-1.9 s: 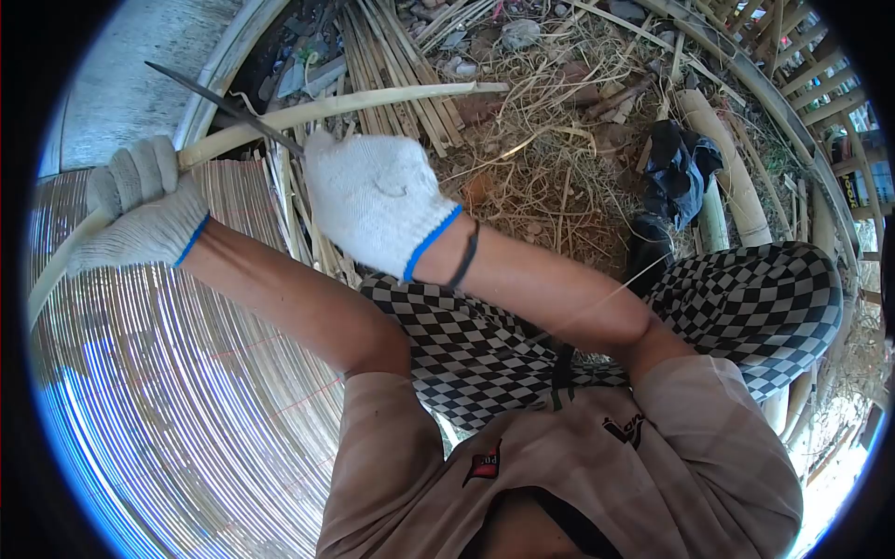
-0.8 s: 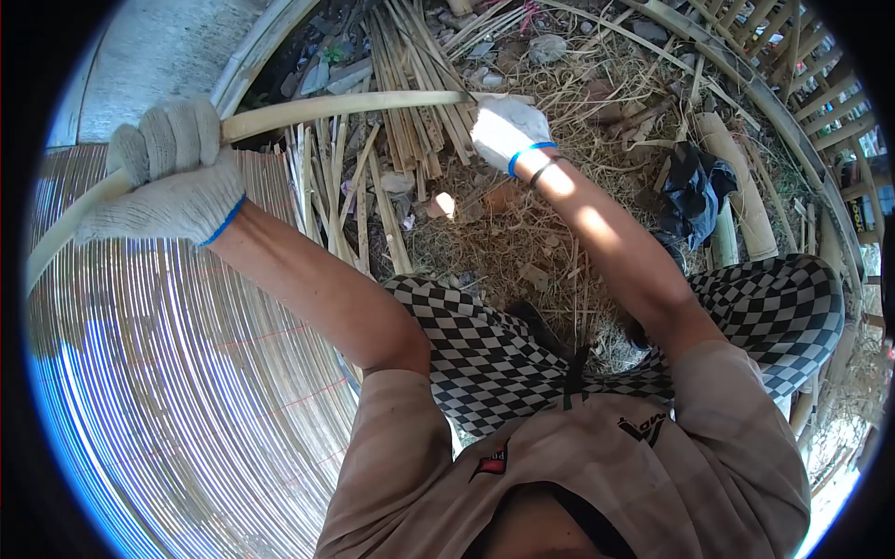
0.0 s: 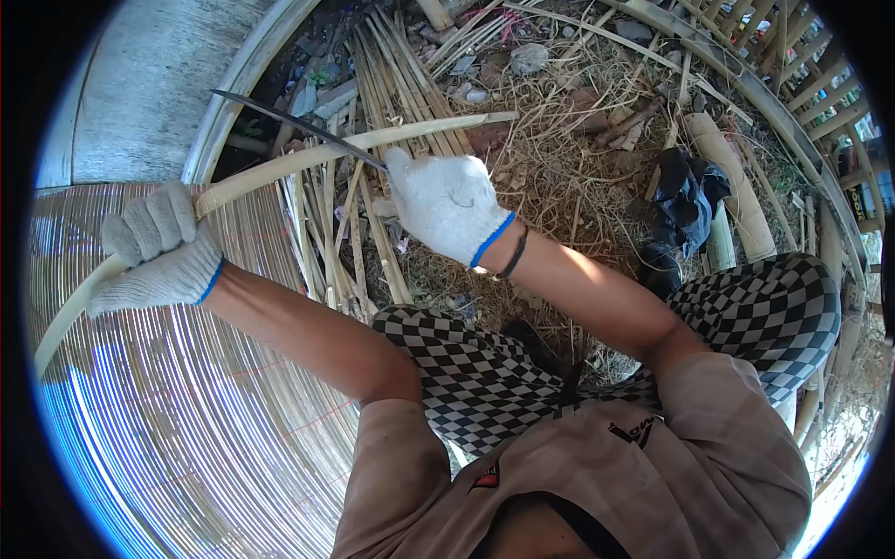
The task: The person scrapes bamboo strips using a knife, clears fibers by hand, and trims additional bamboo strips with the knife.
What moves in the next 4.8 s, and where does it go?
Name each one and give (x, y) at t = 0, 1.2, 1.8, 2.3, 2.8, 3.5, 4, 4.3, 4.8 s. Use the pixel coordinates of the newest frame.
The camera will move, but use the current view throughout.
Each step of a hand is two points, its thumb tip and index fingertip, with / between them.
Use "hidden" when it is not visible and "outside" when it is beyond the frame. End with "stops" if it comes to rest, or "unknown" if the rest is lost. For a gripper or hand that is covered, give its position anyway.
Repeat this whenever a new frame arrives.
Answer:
long pale bamboo strip: (259, 175) (260, 161) (249, 165) (274, 161) (267, 168) (234, 166) (268, 183) (271, 184) (276, 181)
long dark-bladed knife: (343, 144) (421, 125) (518, 126) (486, 111) (529, 134) (523, 102) (526, 157) stops
left hand: (93, 320)/(138, 267) (85, 299)/(134, 241) (70, 294)/(134, 243) (80, 309)/(125, 261) (81, 312)/(129, 265) (95, 280)/(137, 225) (142, 281)/(163, 234) stops
right hand: (399, 184)/(412, 176) (455, 159)/(458, 151) (522, 140)/(528, 140) (505, 139)/(512, 135) (536, 155)/(539, 156) (533, 131)/(534, 135) (529, 168)/(524, 178) stops

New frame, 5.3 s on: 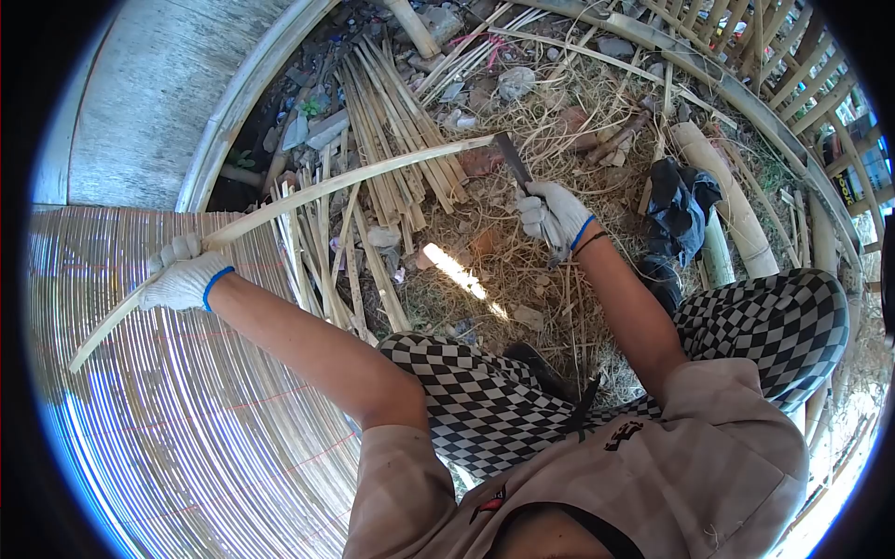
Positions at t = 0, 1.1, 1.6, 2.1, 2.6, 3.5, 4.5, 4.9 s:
long pale bamboo strip: (268, 212) (211, 208) (215, 201) (232, 188) (244, 188) (260, 194) (259, 165) (246, 202)
long dark-bladed knife: (520, 173) (274, 175) (266, 152) (352, 122) (317, 155) (404, 150) (530, 169) (530, 160)
left hand: (138, 315)/(162, 266) (88, 340)/(134, 282) (71, 344)/(131, 269) (70, 354)/(137, 267) (86, 333)/(142, 262) (98, 351)/(137, 285) (104, 212)/(144, 185) (108, 317)/(142, 269)
right hand: (526, 185)/(524, 192) (342, 217)/(353, 196) (328, 214)/(338, 188) (404, 187)/(412, 173) (379, 207)/(391, 189) (448, 193)/(452, 186) (529, 190)/(535, 189) (521, 171)/(545, 164)

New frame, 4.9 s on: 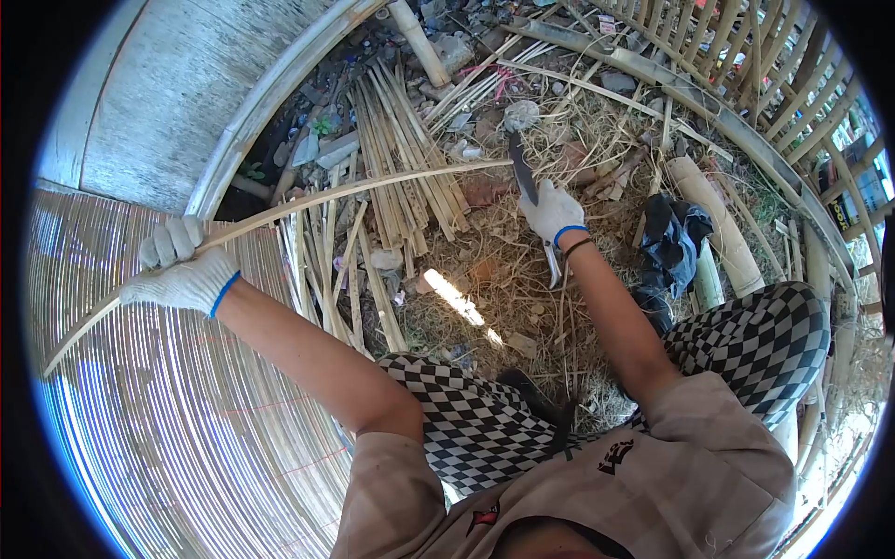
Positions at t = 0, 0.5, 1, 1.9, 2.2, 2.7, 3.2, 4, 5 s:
long pale bamboo strip: (263, 218) (312, 117) (465, 27) (485, 78) (442, 93) (389, 124) (372, 168) (408, 173) (226, 329)
left hand: (121, 309)/(160, 269) (177, 306)/(192, 271) (334, 160)/(339, 181) (423, 161)/(402, 186) (384, 173)/(366, 200) (338, 199)/(319, 222) (344, 211)/(325, 225) (366, 205)/(348, 210) (165, 449)/(175, 415)
right hand: (520, 204)/(544, 198) (477, 14)/(457, 18) outside outside (558, 4)/(589, 37) outside outside (562, 107)/(545, 74) (513, 178)/(540, 154)

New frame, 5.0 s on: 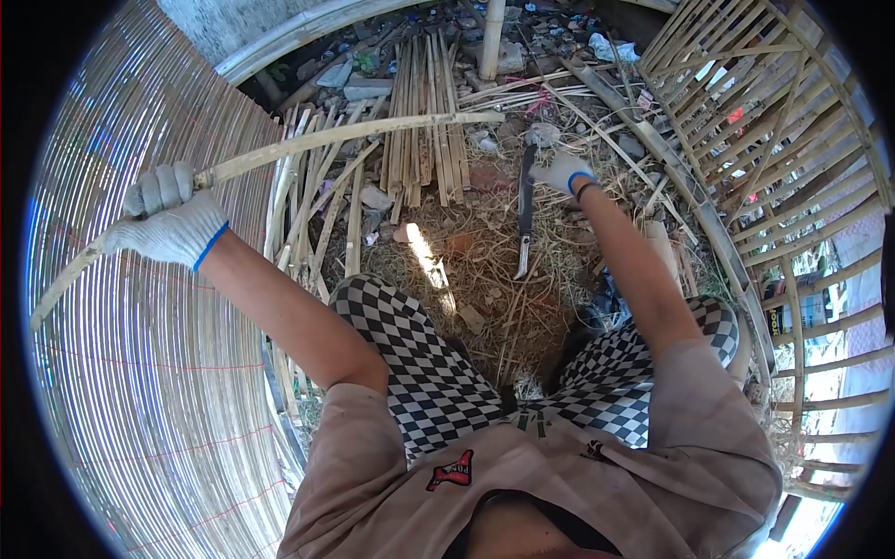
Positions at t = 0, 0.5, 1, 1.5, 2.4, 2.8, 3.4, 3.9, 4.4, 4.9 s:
long pale bamboo strip: (259, 157) (351, 86) outside outside outside outside outside outside (416, 24) (378, 53)
long dark-bladed knife: (526, 210) (527, 210) (550, 137) outside outside outside (562, 31) (539, 47) (500, 86) (502, 117)
left hand: (107, 257)/(147, 217) (164, 71)/(257, 78) outside outside outside outside outside outside outside outside
right hand: (532, 172)/(557, 167) (517, 236)/(532, 232) (542, 157)/(538, 157) (524, 21)/(540, 20) (540, 29)/(552, 28) (528, 48)/(538, 47) (508, 73)/(521, 70) (500, 101)/(503, 90) (467, 137)/(475, 129) (469, 152)/(481, 148)

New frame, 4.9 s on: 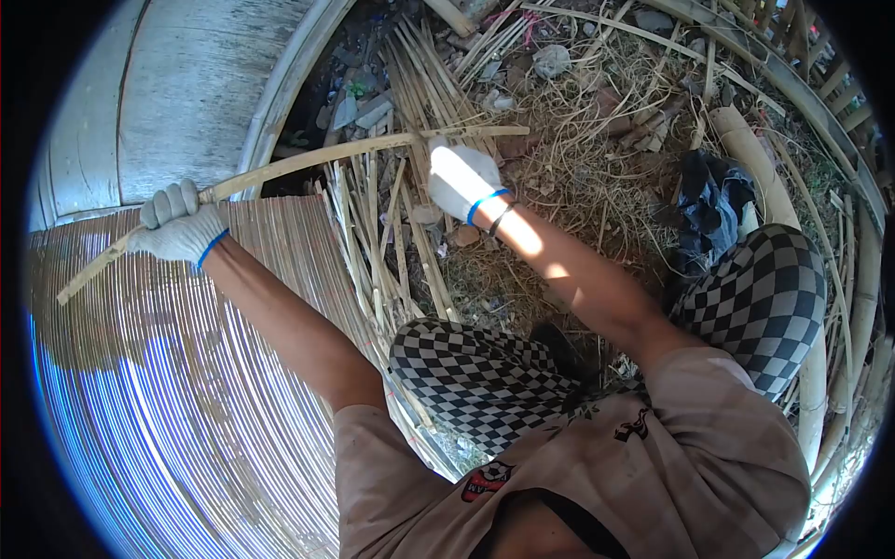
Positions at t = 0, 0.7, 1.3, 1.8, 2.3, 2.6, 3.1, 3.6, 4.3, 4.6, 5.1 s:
long pale bamboo strip: (280, 168) (285, 187) (267, 244) (409, 107) (424, 92) (362, 103) (208, 77) (203, 144) (194, 172) (199, 159) (236, 155)
long dark-bladed knife: (415, 136) (492, 131) (546, 154) (562, 292) (562, 292) (562, 292) (562, 292) (547, 219) hidden (190, 400) (297, 235)
left hand: (125, 258)/(160, 229) (138, 275)/(172, 254) (157, 355)/(184, 323) (298, 269)/(305, 235) (339, 118)/(336, 98) (368, 20)/(363, 5) unknown
right hand: (431, 174)/(444, 157) (504, 165)/(508, 159) (538, 178)/(551, 175) (455, 64)/(432, 63) (415, 48)/(410, 58) (357, 107)/(360, 97) (525, 146)/(544, 139) (564, 198)/(576, 191) (483, 135)/(482, 118) (378, 184)/(389, 160) (396, 207)/(407, 185)

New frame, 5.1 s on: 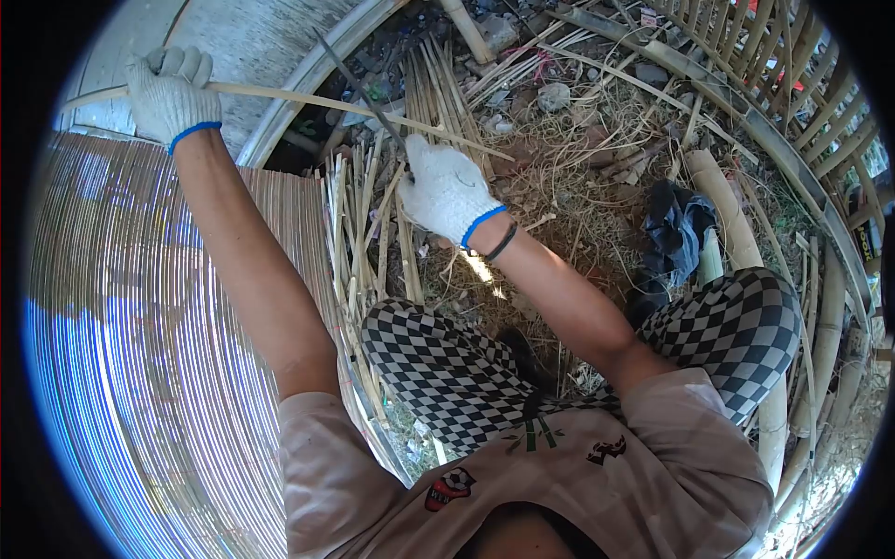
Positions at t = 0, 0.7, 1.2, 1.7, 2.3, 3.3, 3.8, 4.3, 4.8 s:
long pale bamboo strip: (291, 95) (311, 86) (317, 81) (317, 85) (317, 95) (322, 101) (320, 91) (333, 85) (336, 89)
long dark-bladed knife: (380, 116) (434, 127) (472, 136) (471, 137) (425, 119) (475, 131) (502, 144) (485, 118) (491, 131)
left hand: (135, 57)/(165, 54) (140, 39)/(171, 40) (146, 31)/(166, 29) (143, 40)/(168, 22) (144, 55)/(165, 40) (134, 69)/(159, 56) (139, 49)/(151, 77) (144, 41)/(149, 75) (148, 37)/(152, 69)
right hand: (407, 175)/(420, 159) (436, 161)/(442, 150) (460, 163)/(467, 155) (456, 168)/(462, 160) (421, 163)/(427, 143) (459, 178)/(463, 166) (493, 196)/(503, 192) (461, 167)/(462, 159) (463, 169)/(468, 162)

